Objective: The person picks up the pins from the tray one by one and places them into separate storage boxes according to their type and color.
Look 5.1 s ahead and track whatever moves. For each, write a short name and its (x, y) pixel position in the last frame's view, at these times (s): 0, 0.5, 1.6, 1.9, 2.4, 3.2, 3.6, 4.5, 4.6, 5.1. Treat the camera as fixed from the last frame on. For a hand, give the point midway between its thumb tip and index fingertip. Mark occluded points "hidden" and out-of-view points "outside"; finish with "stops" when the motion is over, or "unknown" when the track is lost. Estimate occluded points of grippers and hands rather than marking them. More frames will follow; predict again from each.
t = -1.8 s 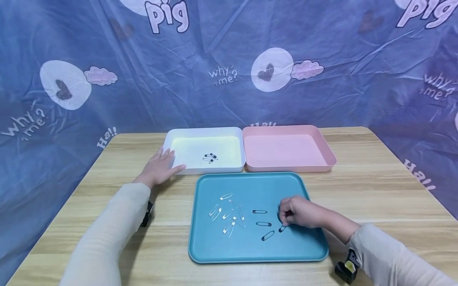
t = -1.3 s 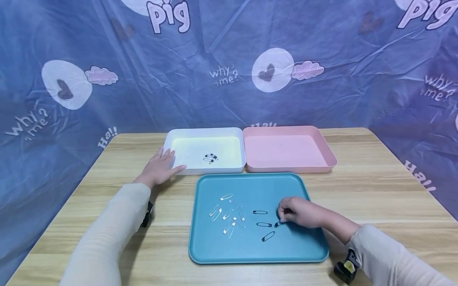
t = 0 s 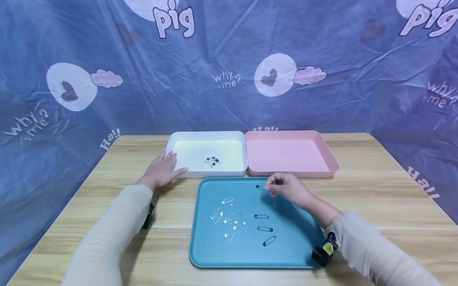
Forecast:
black safety pin: (261, 188) (251, 172) (226, 156) (225, 155) (221, 155) stops
right hand: (271, 188) (257, 174) (234, 156) (232, 154) (228, 154) (227, 153) (226, 153) (237, 156) (239, 157) (242, 166)

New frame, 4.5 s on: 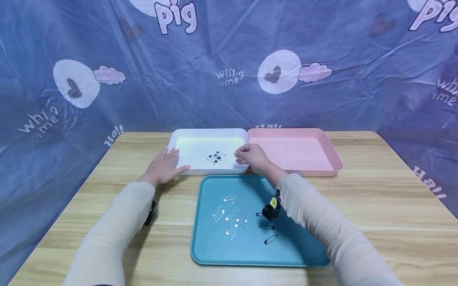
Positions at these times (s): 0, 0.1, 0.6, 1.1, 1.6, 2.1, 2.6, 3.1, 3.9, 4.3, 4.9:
black safety pin: (260, 214) (260, 214) (260, 214) (260, 214) (260, 214) (260, 214) (260, 214) (260, 214) (259, 210) (257, 208) (250, 193)
right hand: (239, 155) (241, 156) (244, 165) (252, 177) (258, 189) (264, 200) (266, 206) (266, 212) (265, 213) (264, 211) (258, 195)

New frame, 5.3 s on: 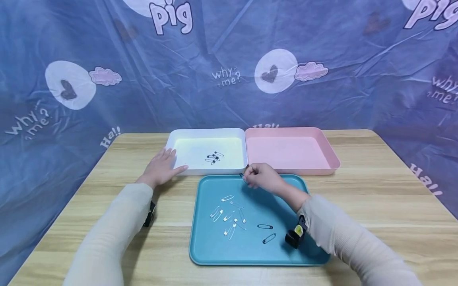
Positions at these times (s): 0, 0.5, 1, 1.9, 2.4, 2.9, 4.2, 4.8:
black safety pin: (243, 177) (235, 164) (228, 155) (223, 151) (222, 154) stops
right hand: (249, 179) (240, 166) (233, 157) (226, 153) (226, 155) (228, 155) (234, 157) (238, 166)

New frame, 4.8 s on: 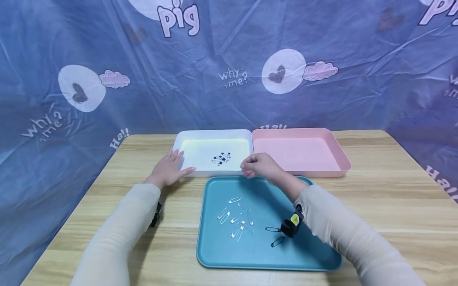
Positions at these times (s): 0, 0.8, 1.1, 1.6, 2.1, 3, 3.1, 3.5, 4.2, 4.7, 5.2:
black safety pin: (273, 230) (273, 230) (273, 230) (273, 230) (273, 230) (271, 229) (270, 230) (271, 231) (270, 230) (261, 210) (248, 185)
right hand: (246, 167) (257, 190) (263, 198) (270, 211) (276, 220) (280, 230) (280, 231) (279, 231) (280, 233) (270, 215) (256, 189)

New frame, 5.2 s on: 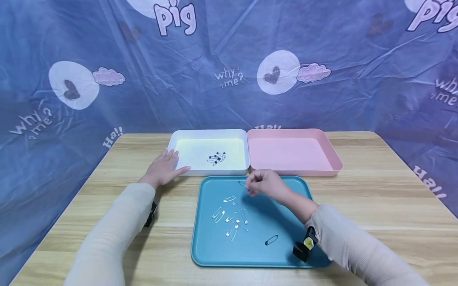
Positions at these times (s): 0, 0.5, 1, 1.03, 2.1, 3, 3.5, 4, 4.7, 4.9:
black safety pin: (243, 184) (237, 165) (226, 157) (226, 156) (220, 150) stops
right hand: (250, 188) (244, 168) (232, 157) (231, 157) (225, 154) (225, 150) (230, 152) (239, 161) (252, 182) (254, 187)

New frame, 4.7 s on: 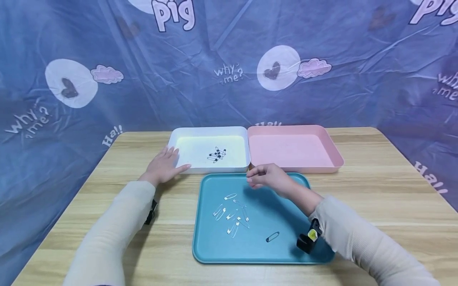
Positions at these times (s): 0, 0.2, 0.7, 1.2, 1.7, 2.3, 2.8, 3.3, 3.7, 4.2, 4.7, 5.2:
black safety pin: (273, 237) (273, 237) (273, 237) (273, 237) (273, 237) (273, 237) (270, 237) (265, 229) (259, 212) (246, 188) (239, 168) (229, 158)
right hand: (252, 180) (255, 186) (265, 203) (272, 218) (276, 226) (280, 238) (279, 239) (275, 232) (268, 215) (255, 192) (246, 172) (236, 160)

